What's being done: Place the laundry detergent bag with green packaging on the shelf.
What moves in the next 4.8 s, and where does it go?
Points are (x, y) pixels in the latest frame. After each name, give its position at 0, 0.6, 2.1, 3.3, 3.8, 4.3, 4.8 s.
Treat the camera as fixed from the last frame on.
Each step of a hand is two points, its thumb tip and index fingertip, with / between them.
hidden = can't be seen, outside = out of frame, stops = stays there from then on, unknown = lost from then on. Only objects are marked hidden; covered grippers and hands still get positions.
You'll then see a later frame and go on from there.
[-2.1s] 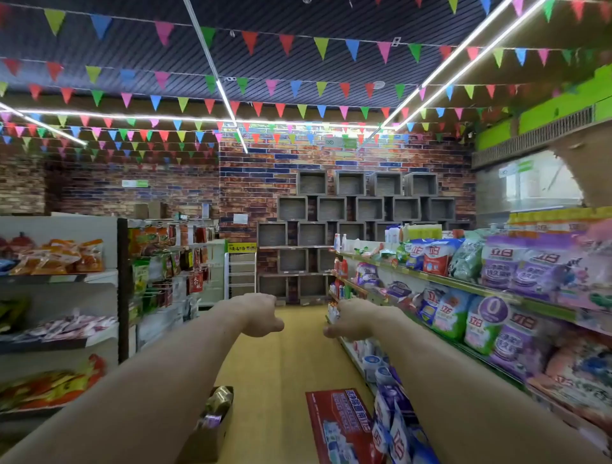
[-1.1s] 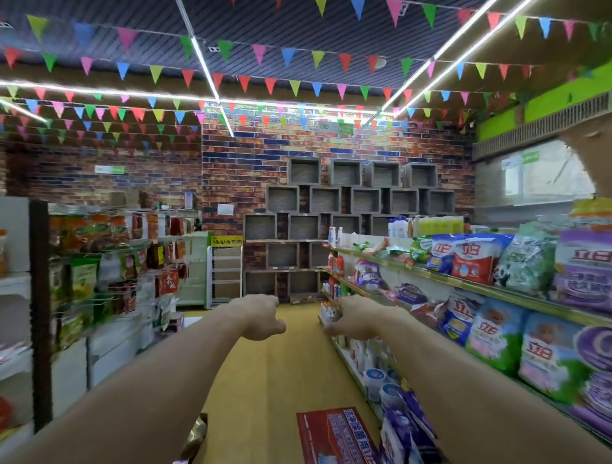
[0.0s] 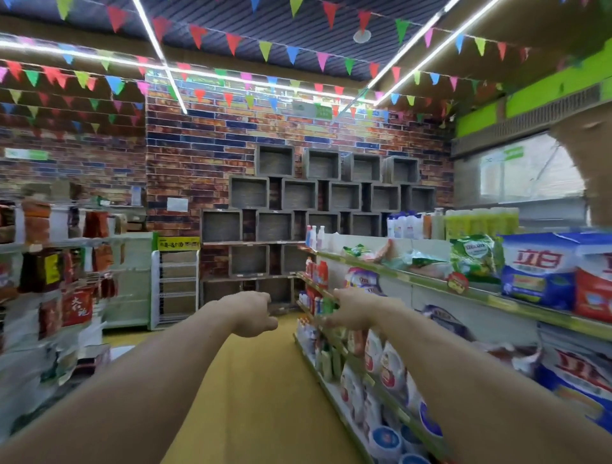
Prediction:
green detergent pouch: (475, 258) (475, 258) (449, 249) (481, 254) (473, 249) (466, 250) (440, 238)
left hand: (278, 319)/(268, 298) (331, 284)/(328, 278) (442, 258)/(446, 256) (502, 243)/(502, 248) (505, 235)/(501, 239) (506, 245)/(499, 244) (471, 228)/(471, 230)
right hand: (320, 320)/(334, 303) (348, 283)/(359, 277) (444, 259)/(453, 261) (486, 252)/(479, 259) (483, 245)/(483, 255) (483, 251)/(476, 259) (449, 241)/(452, 240)

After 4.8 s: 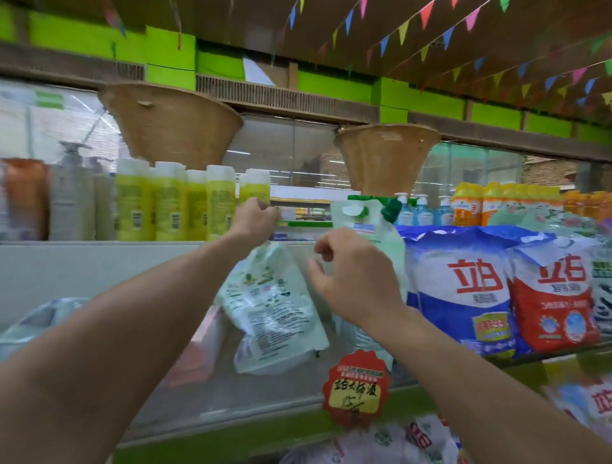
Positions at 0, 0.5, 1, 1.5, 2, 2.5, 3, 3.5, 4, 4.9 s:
green detergent pouch: (273, 306) (268, 305) (271, 294) (299, 268) (322, 285) (318, 285) (301, 278) stops
green detergent pouch: (43, 322) (43, 322) (43, 322) (43, 322) (43, 322) (43, 322) (43, 322) (43, 322) (23, 351) (154, 305)
left hand: (271, 210)/(275, 216) (215, 279)/(216, 284) (234, 277)/(236, 279) (264, 224)/(262, 226) (301, 243)/(300, 240) (299, 238)/(300, 238) (270, 230)/(275, 232) (102, 252)/(107, 258) (47, 287)/(53, 297) (156, 271)/(162, 292)
right hand: (312, 253)/(319, 249) (284, 263)/(295, 272) (300, 253)/(302, 265) (345, 251)/(348, 262) (361, 260)/(366, 283) (358, 263)/(364, 287) (319, 258)/(331, 255) (108, 326)/(133, 280) (37, 389)/(30, 308) (210, 280)/(221, 273)

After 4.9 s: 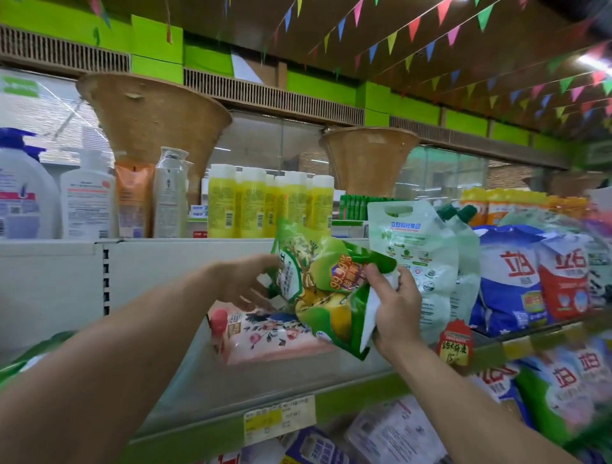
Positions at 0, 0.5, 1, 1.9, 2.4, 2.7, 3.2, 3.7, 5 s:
green detergent pouch: (330, 287) (284, 295) (309, 281) (392, 250) (388, 275) stops
green detergent pouch: (33, 356) (33, 356) (33, 356) (33, 356) (33, 356) (33, 356) (33, 356) (79, 372) (197, 299)
left hand: (286, 263)/(279, 281) (278, 232)/(278, 240) (294, 223)/(296, 238) (353, 213)/(359, 216) (352, 232)/(358, 237) (339, 239)/(340, 234) (189, 279)/(190, 278) (28, 348)/(11, 358) (168, 237)/(168, 247)
right hand: (365, 267)/(370, 262) (291, 321)/(294, 279) (365, 258)/(353, 269) (423, 226)/(436, 253) (420, 254)/(429, 281) (420, 235)/(447, 218) (267, 301)/(274, 269) (102, 392)/(127, 335) (209, 271)/(213, 298)

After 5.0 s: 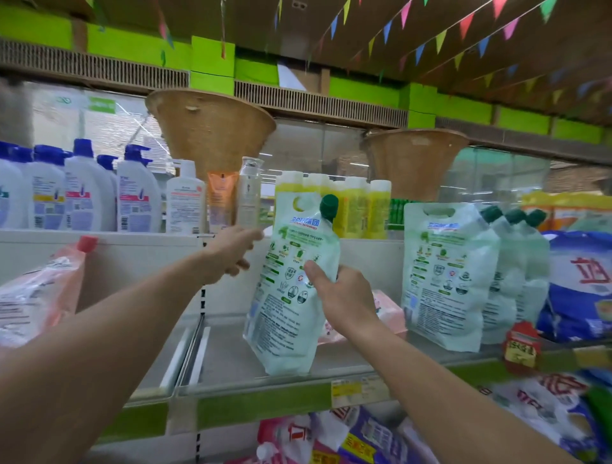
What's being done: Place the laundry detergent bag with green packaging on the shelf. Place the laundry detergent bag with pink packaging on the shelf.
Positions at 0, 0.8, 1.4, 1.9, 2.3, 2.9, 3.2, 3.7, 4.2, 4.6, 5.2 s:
green detergent pouch: (292, 284) (403, 220) (438, 252) (416, 246) (386, 255) (395, 277) (400, 277) (400, 277) (415, 273) stops
pink detergent pouch: (381, 316) (381, 316) (365, 319) (331, 323) (284, 324) (254, 313) (254, 313) (254, 313) (254, 313) (244, 325) (277, 272)
left hand: (261, 233)/(258, 242) (373, 198)/(377, 204) (392, 289)/(396, 294) (354, 309)/(340, 318) (313, 309)/(310, 317) (357, 248)/(365, 253) (371, 249)/(378, 250) (375, 255)/(385, 253) (263, 262)/(264, 265) (188, 321)/(182, 327) (251, 201)/(253, 199)
right hand: (307, 260)/(308, 283) (447, 198)/(459, 232) (483, 222)/(477, 245) (461, 218)/(451, 239) (426, 230)/(414, 244) (434, 259)/(434, 283) (439, 261)/(459, 291) (435, 265)/(443, 292) (322, 259)/(328, 229) (250, 343)/(246, 332) (294, 255)/(306, 285)

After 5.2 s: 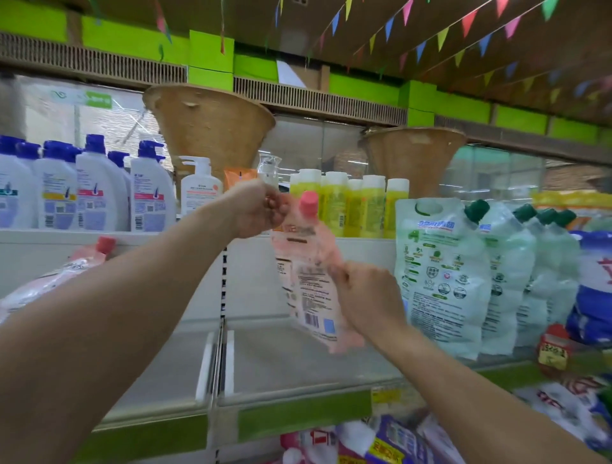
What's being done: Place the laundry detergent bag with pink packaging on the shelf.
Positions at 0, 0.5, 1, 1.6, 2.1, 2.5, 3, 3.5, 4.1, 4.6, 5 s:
pink detergent pouch: (314, 276) (318, 280) (308, 283) (189, 270) (177, 280) (119, 256) stops
pink detergent pouch: (53, 282) (53, 282) (53, 282) (53, 282) (53, 282) (53, 282) outside outside outside (80, 259) (107, 279)
left hand: (279, 201)/(282, 199) (289, 226)/(274, 223) (272, 260)/(271, 267) (192, 239)/(197, 251) (174, 255)/(184, 262) (76, 263)/(91, 260) outside outside (40, 243)/(35, 260) (124, 220)/(118, 230) (145, 240)/(140, 246)
right hand: (330, 257)/(342, 288) (340, 283)/(350, 309) (332, 279)/(352, 314) (193, 267)/(207, 292) (175, 290)/(192, 314) (80, 294)/(118, 239) outside (47, 293)/(69, 303) (62, 253)/(53, 277) (108, 230)/(80, 277) (116, 254)/(91, 293)

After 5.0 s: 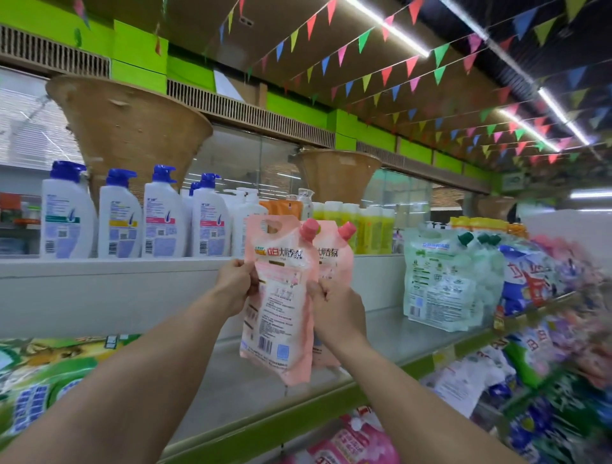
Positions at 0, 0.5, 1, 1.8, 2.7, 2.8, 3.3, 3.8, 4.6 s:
green detergent pouch: (53, 378) (53, 378) outside outside (81, 311) (95, 302) (404, 274) (477, 283) (433, 282)
left hand: (254, 264)/(255, 269) (212, 265)/(214, 266) outside outside (94, 288)/(109, 292) (109, 273)/(114, 277) (354, 236)/(344, 240) (427, 250)/(427, 257) (398, 263)/(401, 269)
right hand: (313, 278)/(319, 305) (285, 279)/(298, 272) (33, 427)/(64, 363) outside (161, 312)/(146, 346) (188, 302)/(170, 339) (482, 271)/(493, 318) (529, 283)/(532, 310) (456, 285)/(460, 301)

